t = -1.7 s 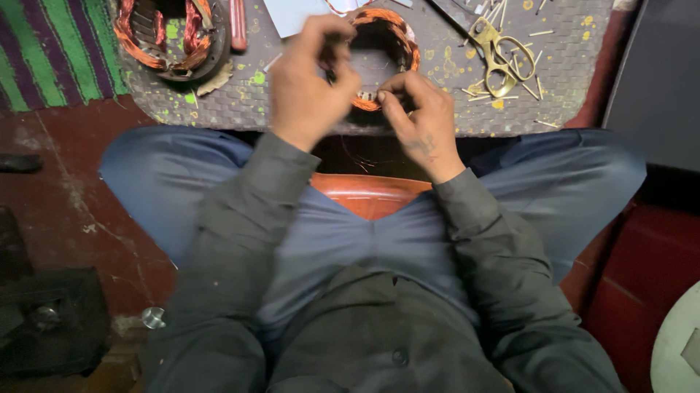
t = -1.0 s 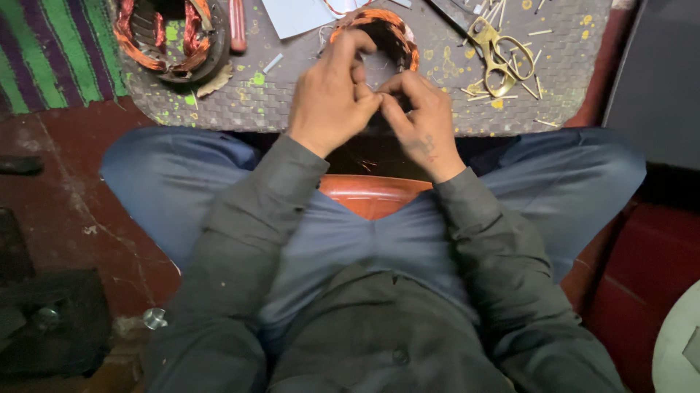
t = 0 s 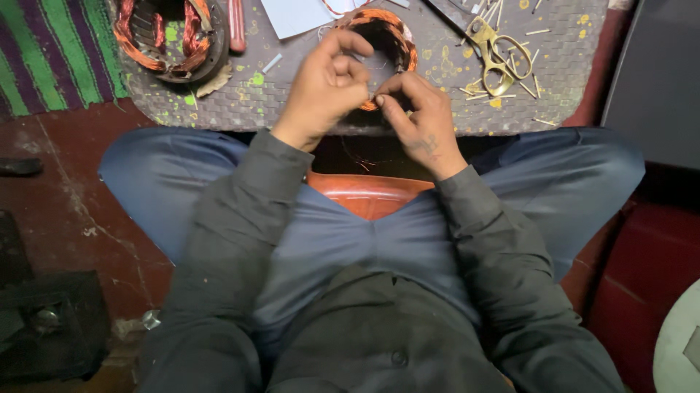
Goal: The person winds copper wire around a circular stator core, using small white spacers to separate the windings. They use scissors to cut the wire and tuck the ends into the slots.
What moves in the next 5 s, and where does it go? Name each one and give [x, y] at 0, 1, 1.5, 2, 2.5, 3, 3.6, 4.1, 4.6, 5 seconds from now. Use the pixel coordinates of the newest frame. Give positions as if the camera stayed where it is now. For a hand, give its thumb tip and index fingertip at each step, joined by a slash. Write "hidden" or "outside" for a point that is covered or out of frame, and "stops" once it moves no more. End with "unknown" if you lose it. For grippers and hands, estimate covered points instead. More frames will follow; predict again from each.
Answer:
brass-handled scissors: [481, 35] [481, 35] [470, 31] [476, 46] [482, 55] [482, 55] [482, 55] [482, 55] [474, 27] [466, 28]
copper-wound stator core: [374, 57] [367, 51] [358, 45] [364, 43] [364, 40] [368, 43] [374, 47] [370, 44] [368, 48] [368, 54]
left hand: [367, 90]/[368, 49] [338, 115]/[334, 106] [335, 120]/[332, 110] [322, 125]/[330, 105] [315, 115]/[326, 99] [304, 112]/[322, 97] [299, 108]/[316, 96] [298, 111]/[320, 102] [299, 112]/[328, 105] [300, 109]/[330, 109]
right hand: [382, 98]/[387, 96] [507, 46]/[513, 43] [474, 47]/[486, 19] [477, 55]/[483, 45] [379, 128]/[387, 105] [370, 120]/[384, 109] [355, 147]/[358, 146] [362, 181]/[363, 178] [489, 35]/[498, 8] [478, 42]/[484, 16]

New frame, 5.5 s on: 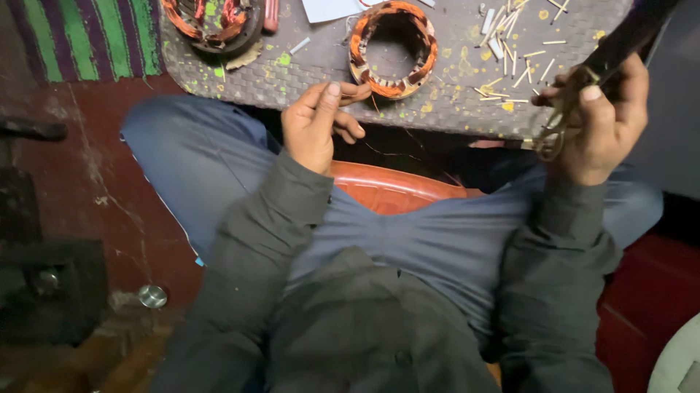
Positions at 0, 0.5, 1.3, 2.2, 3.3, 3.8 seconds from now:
brass-handled scissors: [585, 79] [525, 141] [459, 241] [501, 222] [597, 112] [616, 115]
left hand: [331, 85]/[354, 89] [308, 106]/[320, 94] [331, 85]/[345, 76] [327, 90]/[346, 83] [442, 126]/[453, 133] [454, 155]/[468, 163]
right hand: [591, 90]/[606, 53] [546, 139]/[546, 107] [446, 285]/[490, 205] [495, 274]/[525, 187] [594, 133]/[632, 71] [628, 118]/[640, 72]

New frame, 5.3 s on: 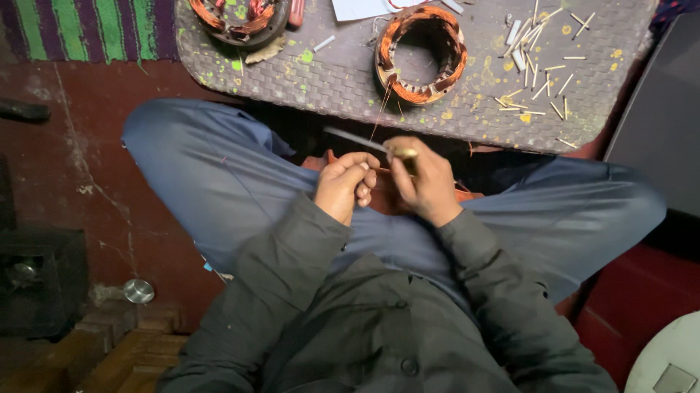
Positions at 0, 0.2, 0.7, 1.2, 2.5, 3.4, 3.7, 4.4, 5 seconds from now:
brass-handled scissors: [388, 151] [385, 149] [395, 138] [390, 156] [402, 139] [398, 144] [398, 145] [406, 159] [466, 144]
left hand: [364, 166]/[374, 164] [366, 167]/[376, 165] [367, 170]/[376, 167] [366, 170]/[373, 167] [365, 177]/[370, 168] [365, 174]/[371, 169] [364, 174]/[371, 168] [365, 174]/[373, 167] [341, 143]/[353, 101]
right hand: [394, 156]/[392, 144] [391, 157]/[388, 143] [400, 150]/[399, 138] [399, 159]/[395, 147] [410, 152]/[408, 142] [407, 157]/[406, 145] [409, 157]/[406, 144] [413, 165]/[410, 155] [460, 148]/[459, 137]

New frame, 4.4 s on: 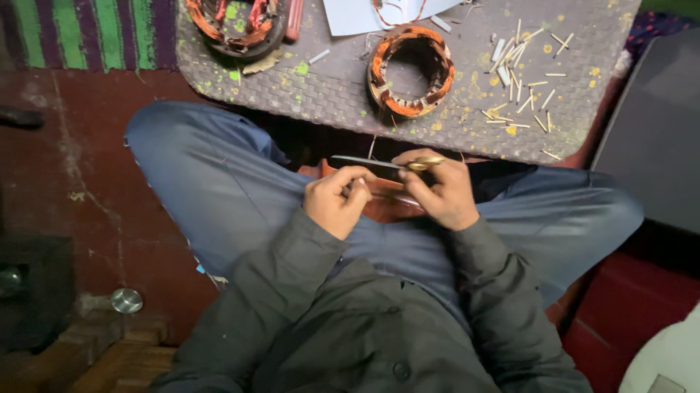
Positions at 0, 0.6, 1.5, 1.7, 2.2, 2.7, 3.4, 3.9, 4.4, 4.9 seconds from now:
brass-handled scissors: [400, 166] [457, 151] [402, 151] [382, 169] [370, 165] [372, 162] [379, 152] [377, 152] [373, 152] [368, 161]
thin copper wire lead: [373, 142] [375, 140] [372, 127] [372, 121] stops
left hand: [362, 180]/[369, 174] [338, 150]/[350, 110] [345, 153]/[370, 132] [349, 153]/[370, 129] [348, 155]/[370, 133] [347, 157]/[370, 134] [344, 160]/[367, 139] stops
right hand: [408, 172]/[405, 162] [452, 156]/[450, 145] [405, 158]/[407, 144] [390, 171]/[390, 155] [380, 171]/[378, 154] [381, 165]/[379, 149] [381, 165]/[378, 146] [382, 160]/[380, 145] [381, 159]/[379, 145] [379, 165]/[378, 153]

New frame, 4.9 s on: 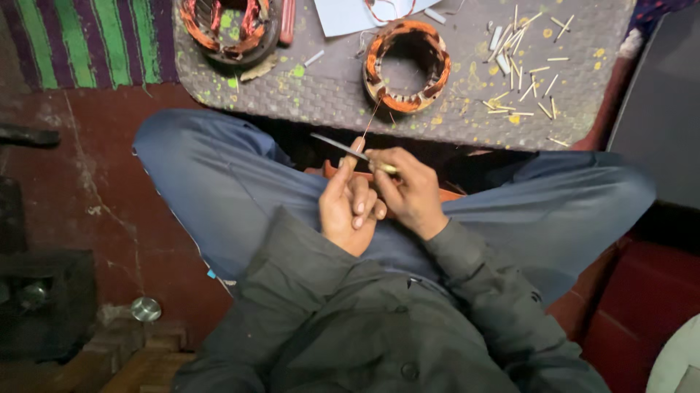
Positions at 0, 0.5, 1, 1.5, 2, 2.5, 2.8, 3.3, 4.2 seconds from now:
brass-handled scissors: [369, 160] [367, 163] [416, 138] [379, 148] [376, 141] [383, 136] [376, 150] [374, 153] [394, 148]
right hand: [380, 164]/[379, 152] [380, 166]/[379, 155] [411, 147]/[413, 137] [386, 160]/[383, 147] [382, 152]/[380, 141] [384, 153]/[381, 143] [384, 162]/[380, 146] [384, 165]/[378, 151] [401, 154]/[401, 144]

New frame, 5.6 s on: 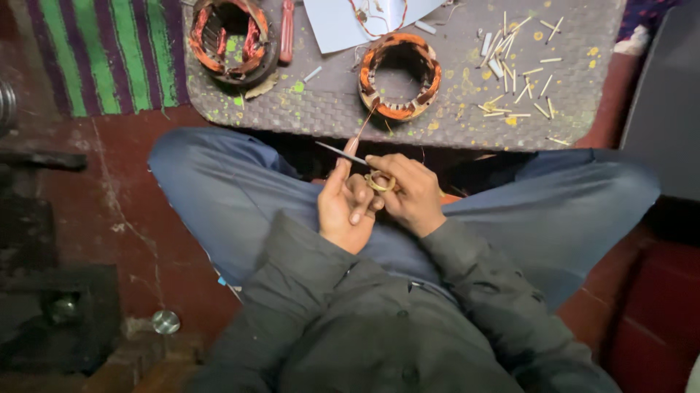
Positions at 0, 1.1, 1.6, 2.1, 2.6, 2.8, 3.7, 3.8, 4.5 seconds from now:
brass-handled scissors: [367, 166] [371, 162] [380, 160] [429, 149] [435, 148] [435, 147] [367, 167] [369, 161] [358, 168]
thin copper wire lead: [362, 128] [359, 128] [357, 130] [356, 142] [356, 142] [358, 140] [363, 131] [363, 132] [361, 126]
left hand: [340, 160]/[358, 140] [332, 165]/[353, 145] [341, 165]/[350, 143] [313, 152]/[345, 106] [306, 134]/[350, 108] [348, 158]/[373, 136] [322, 165]/[345, 144] stops
right hand: [381, 173]/[375, 155] [380, 173]/[372, 157] [389, 168]/[382, 154] [423, 154]/[423, 137] [425, 151]/[426, 133] [425, 151]/[426, 134] [376, 177]/[371, 157] [376, 168]/[373, 151] [372, 171]/[365, 156]

